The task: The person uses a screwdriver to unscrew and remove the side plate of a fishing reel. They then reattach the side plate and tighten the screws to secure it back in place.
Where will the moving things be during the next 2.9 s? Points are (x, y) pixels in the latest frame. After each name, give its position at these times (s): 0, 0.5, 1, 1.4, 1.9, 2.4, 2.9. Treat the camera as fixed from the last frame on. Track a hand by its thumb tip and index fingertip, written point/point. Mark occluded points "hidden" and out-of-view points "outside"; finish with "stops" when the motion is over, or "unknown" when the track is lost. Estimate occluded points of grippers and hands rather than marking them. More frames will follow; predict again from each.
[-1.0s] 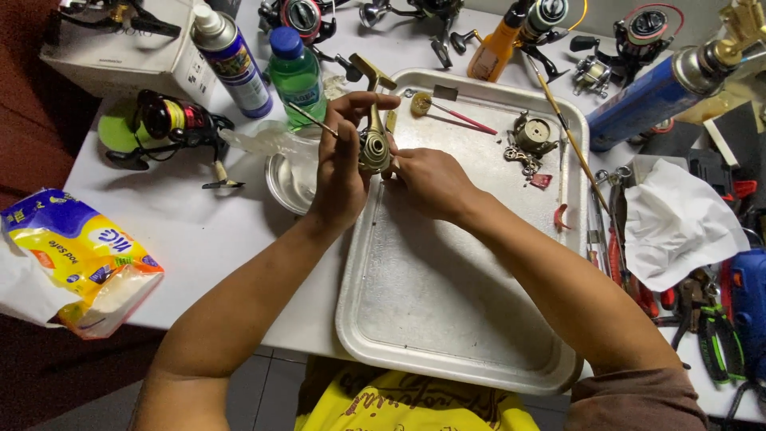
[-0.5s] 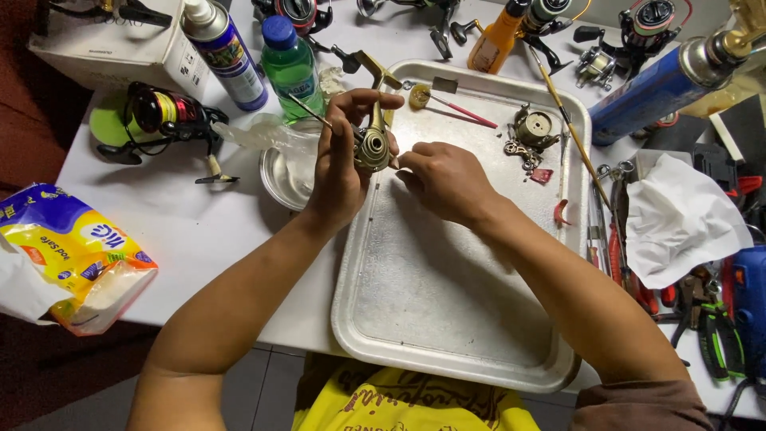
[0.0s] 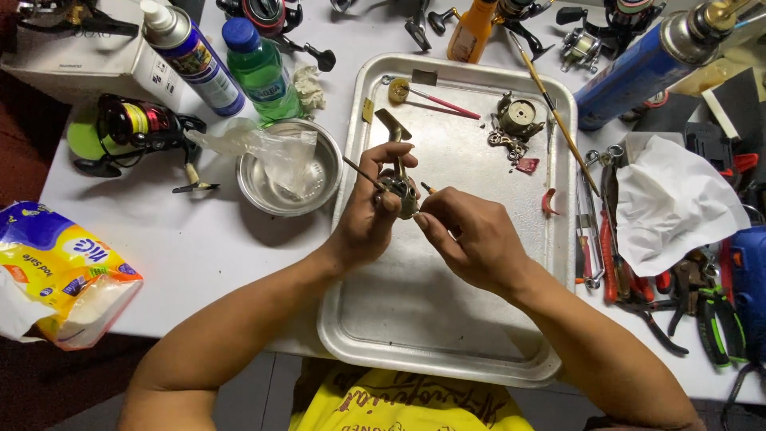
metallic fishing reel body: (399, 192) (404, 194) (336, 143) (338, 146) (377, 178) (401, 193) (403, 192)
orange and yellow screwdriver: (432, 192) (436, 190) (446, 200) (454, 208) (462, 216) (471, 219) (467, 230)
left hand: (392, 203)/(408, 149) (387, 190)/(411, 150) (285, 122)/(320, 90) (293, 124)/(328, 91) (330, 136)/(405, 144) (379, 188)/(418, 181) (395, 214)/(418, 196)
right hand: (424, 213)/(421, 212) (425, 219)/(420, 215) (397, 190)/(393, 186) (371, 193)/(371, 188) (470, 238)/(482, 223) (485, 233)/(478, 223) (478, 243)/(476, 235)

